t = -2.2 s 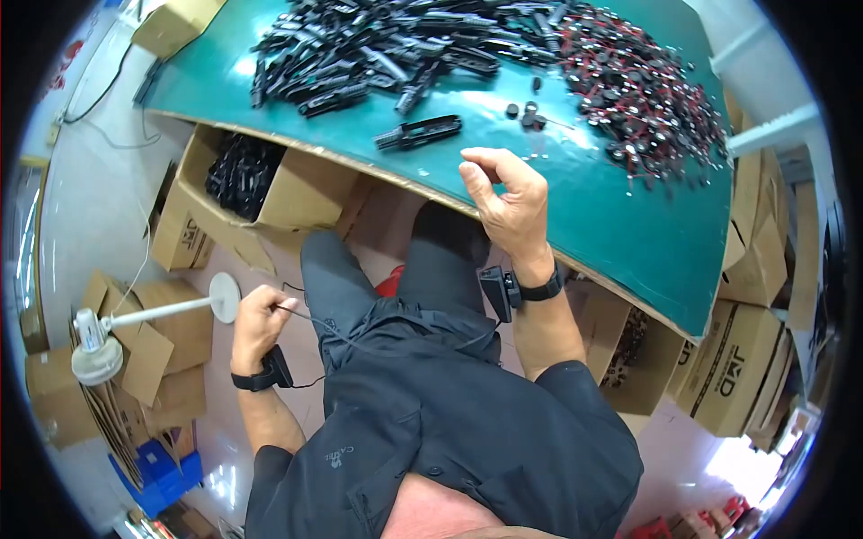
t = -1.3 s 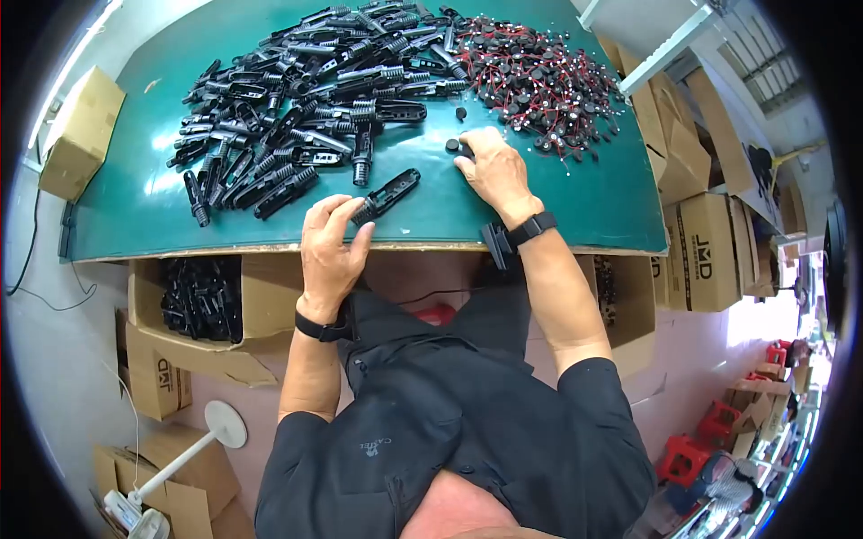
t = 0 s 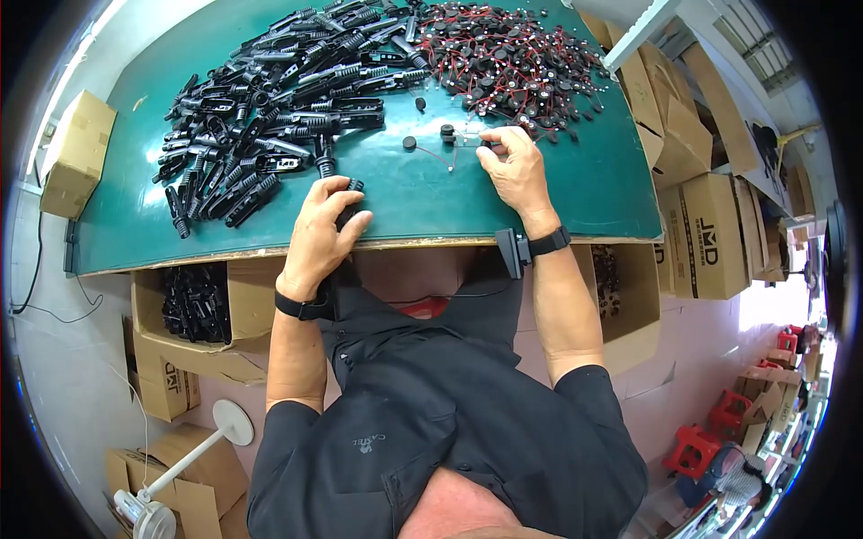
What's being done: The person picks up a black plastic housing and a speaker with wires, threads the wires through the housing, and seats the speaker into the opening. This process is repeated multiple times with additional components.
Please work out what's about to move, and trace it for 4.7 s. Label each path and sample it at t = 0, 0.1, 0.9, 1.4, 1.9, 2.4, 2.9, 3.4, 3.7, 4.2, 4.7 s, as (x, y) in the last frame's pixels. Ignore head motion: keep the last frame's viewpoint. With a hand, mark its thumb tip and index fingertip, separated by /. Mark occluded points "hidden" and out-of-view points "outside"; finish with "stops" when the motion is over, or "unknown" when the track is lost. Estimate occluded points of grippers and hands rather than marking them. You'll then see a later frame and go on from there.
black plastic housing: (348, 205) (354, 205) (350, 208) (351, 207) (347, 207) (343, 210) (349, 213) (353, 216) (360, 217) stops
small round speaker with wires: (485, 144) (491, 143) (513, 149) (482, 166) (435, 194) (410, 213) (405, 212) (393, 208) (405, 202) (411, 198) (401, 205)
left hand: (355, 216)/(359, 193) (363, 218)/(364, 189) (355, 221)/(346, 191) (354, 223)/(348, 190) (351, 223)/(347, 190) (345, 226)/(341, 192) (349, 229)/(346, 195) (355, 236)/(354, 198) (357, 238)/(358, 199) (361, 236)/(359, 202) (365, 239)/(361, 205)
right hand: (482, 148)/(482, 135) (485, 148)/(486, 135) (503, 149)/(504, 139) (523, 150)/(526, 148) (435, 206)/(431, 188) (404, 224)/(400, 205) (398, 224)/(394, 206) (392, 221)/(389, 203) (403, 215)/(400, 194) (413, 207)/(406, 189) (406, 217)/(400, 197)

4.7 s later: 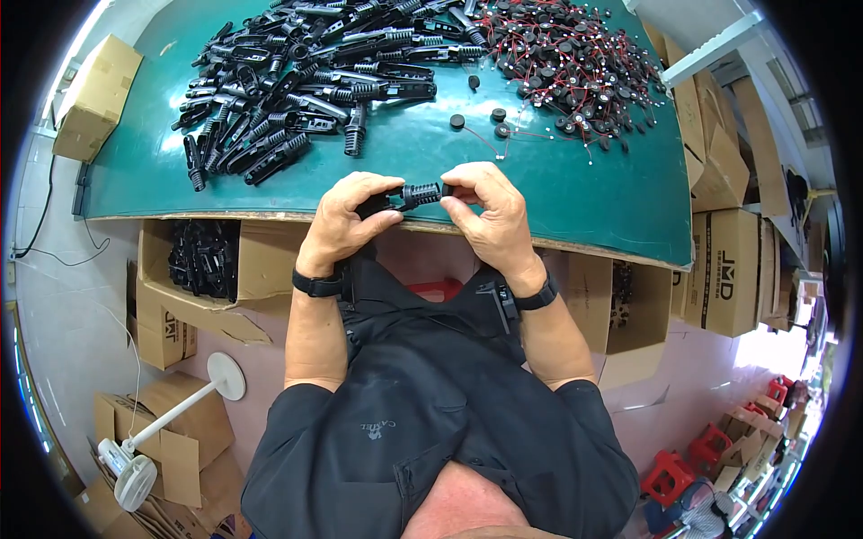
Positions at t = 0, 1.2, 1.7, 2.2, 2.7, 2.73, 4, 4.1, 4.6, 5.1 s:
black plastic housing: (403, 198) (402, 204) (398, 204) (413, 169) (371, 177) (351, 190) hidden hidden hidden hidden
black plastic housing: (398, 90) (398, 90) (398, 90) (398, 90) (398, 90) (398, 90) (398, 90) (398, 90) (398, 107) (399, 111)
small round speaker with wires: (446, 190) (442, 200) (436, 204) (416, 180) (399, 183) (384, 189) hidden hidden hidden hidden
small round speaker with wires: (457, 121) (457, 121) (457, 121) (457, 121) (457, 121) (457, 121) (451, 145) (454, 152) (459, 159) hidden
left hand: (397, 218)/(398, 181) (394, 224)/(395, 190) (391, 224)/(397, 193) (397, 167)/(400, 157) (360, 199)/(361, 176) (343, 210)/(341, 186) (360, 160)/(350, 137) (360, 159)/(351, 136) (378, 160)/(378, 128) (399, 170)/(409, 137)
right hand: (446, 202)/(445, 180) (444, 209)/(441, 192) (441, 213)/(437, 195) (453, 202)/(453, 191) (450, 203)/(451, 195) (450, 203)/(450, 196) (450, 152)/(447, 140) (455, 159)/(450, 147) (458, 166)/(455, 147) (405, 159)/(407, 127)

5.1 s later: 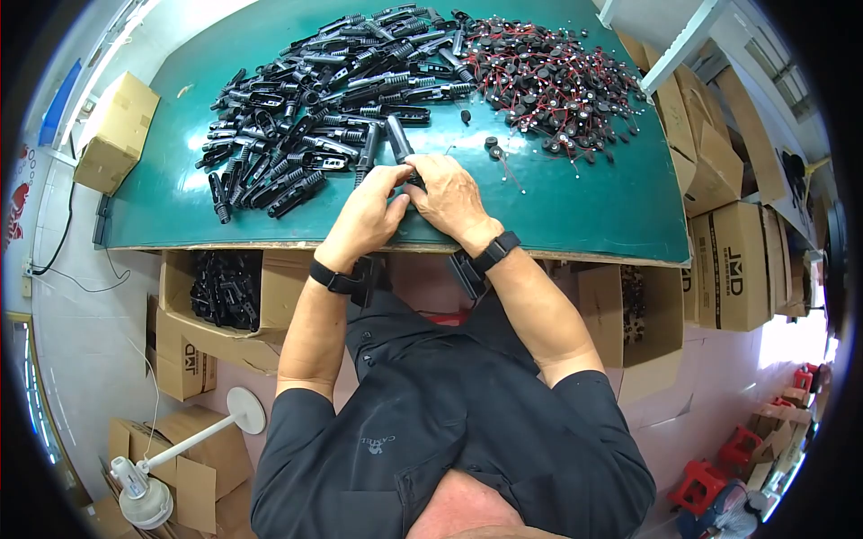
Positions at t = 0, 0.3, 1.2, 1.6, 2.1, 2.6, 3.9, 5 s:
black plastic housing: (402, 148) (403, 157) (411, 205) (411, 206) (388, 204) (383, 209) (417, 217) (422, 219)
small round speaker with wires: hidden hidden (464, 184) (472, 171) (477, 192) (443, 223) (460, 206) (453, 210)
left hand: (405, 199)/(411, 169) (407, 202)/(413, 172) (413, 219)/(415, 197) (412, 220)/(413, 189) (400, 216)/(389, 188) (398, 219)/(380, 191) (417, 230)/(416, 201) (419, 230)/(422, 201)
right hand: (409, 190)/(409, 161) (421, 186)/(423, 165) (464, 190)/(464, 172) (470, 180)/(467, 163) (485, 197)/(466, 181) (447, 232)/(432, 217) (456, 213)/(457, 199) (465, 206)/(462, 199)

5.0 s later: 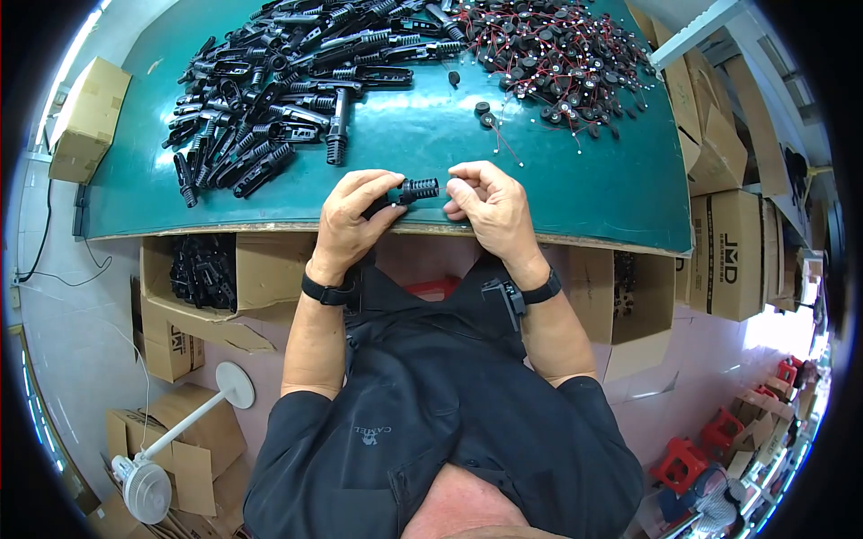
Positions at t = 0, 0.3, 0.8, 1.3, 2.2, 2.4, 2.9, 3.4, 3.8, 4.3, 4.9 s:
black plastic housing: (402, 194) (403, 194) (404, 197) (405, 201) (405, 201) (378, 172) (400, 161) (202, 262) hidden hidden hidden
black plastic housing: (337, 127) (337, 127) (337, 127) (337, 127) (337, 127) (337, 127) (337, 127) (337, 127) (337, 127) (376, 152) (380, 164)
small round speaker with wires: (437, 187) (441, 188) (440, 193) (441, 196) (441, 198) (410, 170) (402, 173) hidden hidden hidden hidden
small round speaker with wires: (488, 121) (488, 121) (488, 121) (488, 121) (488, 121) (488, 121) (488, 121) (488, 121) (484, 113) (468, 142) (482, 163)
left hand: (398, 209)/(401, 178) (398, 211)/(400, 179) (399, 214)/(404, 180) (396, 217)/(403, 182) (398, 219)/(405, 185) (373, 191)/(382, 161) (384, 158)/(393, 151) (208, 266)/(195, 250) (338, 168)/(338, 133) (380, 192)/(393, 147) (385, 180)/(390, 144)
right hand: (450, 183)/(448, 173) (441, 193)/(438, 180) (440, 196)/(438, 184) (437, 203)/(436, 190) (443, 196)/(435, 188) (452, 192)/(447, 180) (452, 194)/(454, 181) (451, 193)/(451, 178) (478, 118)/(486, 108) (464, 151)/(458, 129) (479, 170)/(478, 152)

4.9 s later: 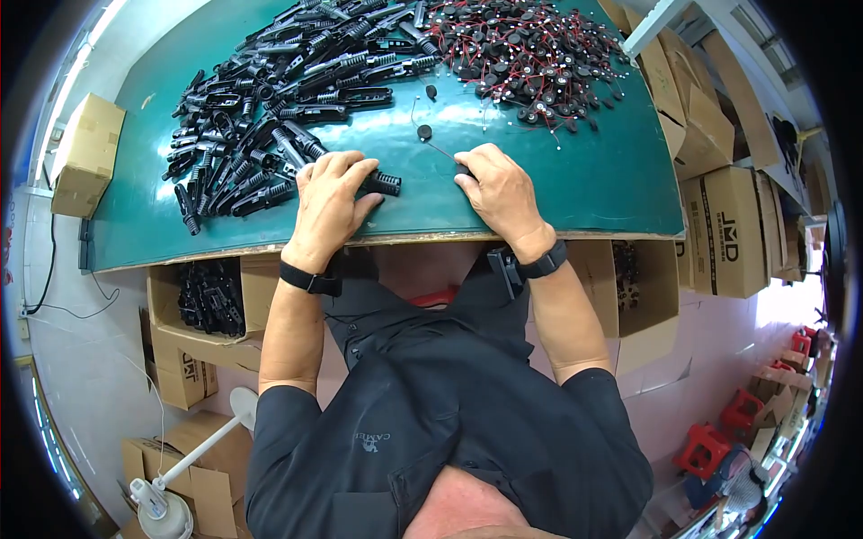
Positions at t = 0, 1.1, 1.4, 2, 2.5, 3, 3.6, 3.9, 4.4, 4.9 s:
black plastic housing: (367, 181) (356, 196) (359, 197) (360, 197) (361, 198) (359, 199) (360, 200) (359, 207) (358, 209) (351, 186)
small round speaker with wires: (464, 170) (455, 169) (442, 173) (414, 177) (395, 189) (392, 189) (393, 192) (393, 198) (391, 201) (370, 194)
left hand: (374, 195)/(375, 160) (365, 211)/(354, 179) (366, 212)/(358, 180) (367, 212)/(360, 180) (364, 213)/(356, 182) (363, 216)/(353, 187) (362, 221)/(354, 188) (363, 227)/(357, 193) (360, 226)/(356, 195) (343, 202)/(344, 178)
right hand: (461, 177)/(459, 159) (456, 176)/(449, 158) (446, 180)/(438, 163) (418, 187)/(409, 168) (399, 195)/(391, 177) (397, 197)/(390, 181) (401, 200)/(393, 185) (400, 204)/(394, 188) (399, 206)/(393, 194) (409, 193)/(409, 176)

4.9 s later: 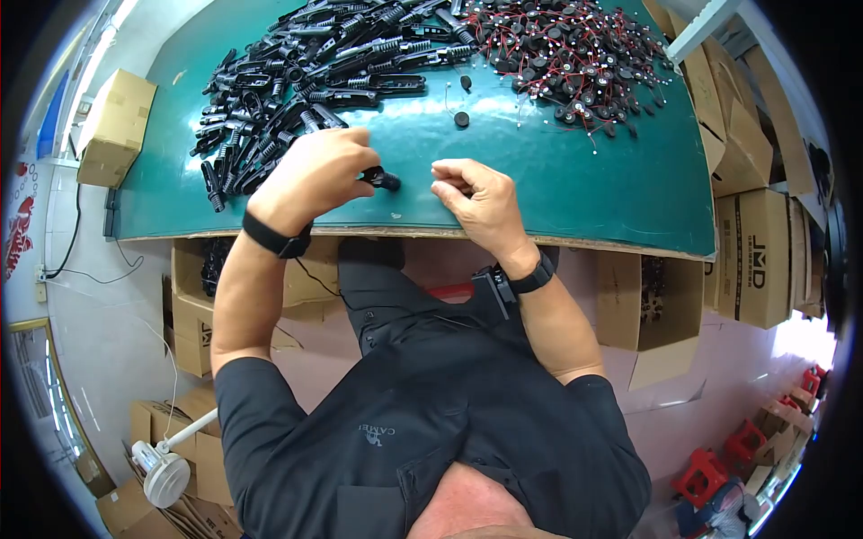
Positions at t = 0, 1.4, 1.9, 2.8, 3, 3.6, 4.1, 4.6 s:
black plastic housing: hidden (294, 190) (357, 192) (362, 214) (366, 217) (363, 216) (347, 217) (359, 221)
small round speaker with wires: (461, 120) hidden (461, 140) (427, 203) (422, 203) (423, 201) (402, 218) (408, 213)
left hand: (367, 191)/(369, 167) (304, 198)/(301, 172) (363, 204)/(360, 171) (368, 232)/(372, 196) (371, 235)/(376, 199) (370, 237)/(374, 200) (354, 240)/(356, 198) (366, 244)/(370, 201)
right hand: (435, 187)/(436, 169) (443, 132)/(452, 118) (457, 150)/(456, 134) (429, 212)/(420, 202) (426, 212)/(417, 200) (423, 209)/(414, 195) (399, 224)/(394, 214) (408, 220)/(401, 204)

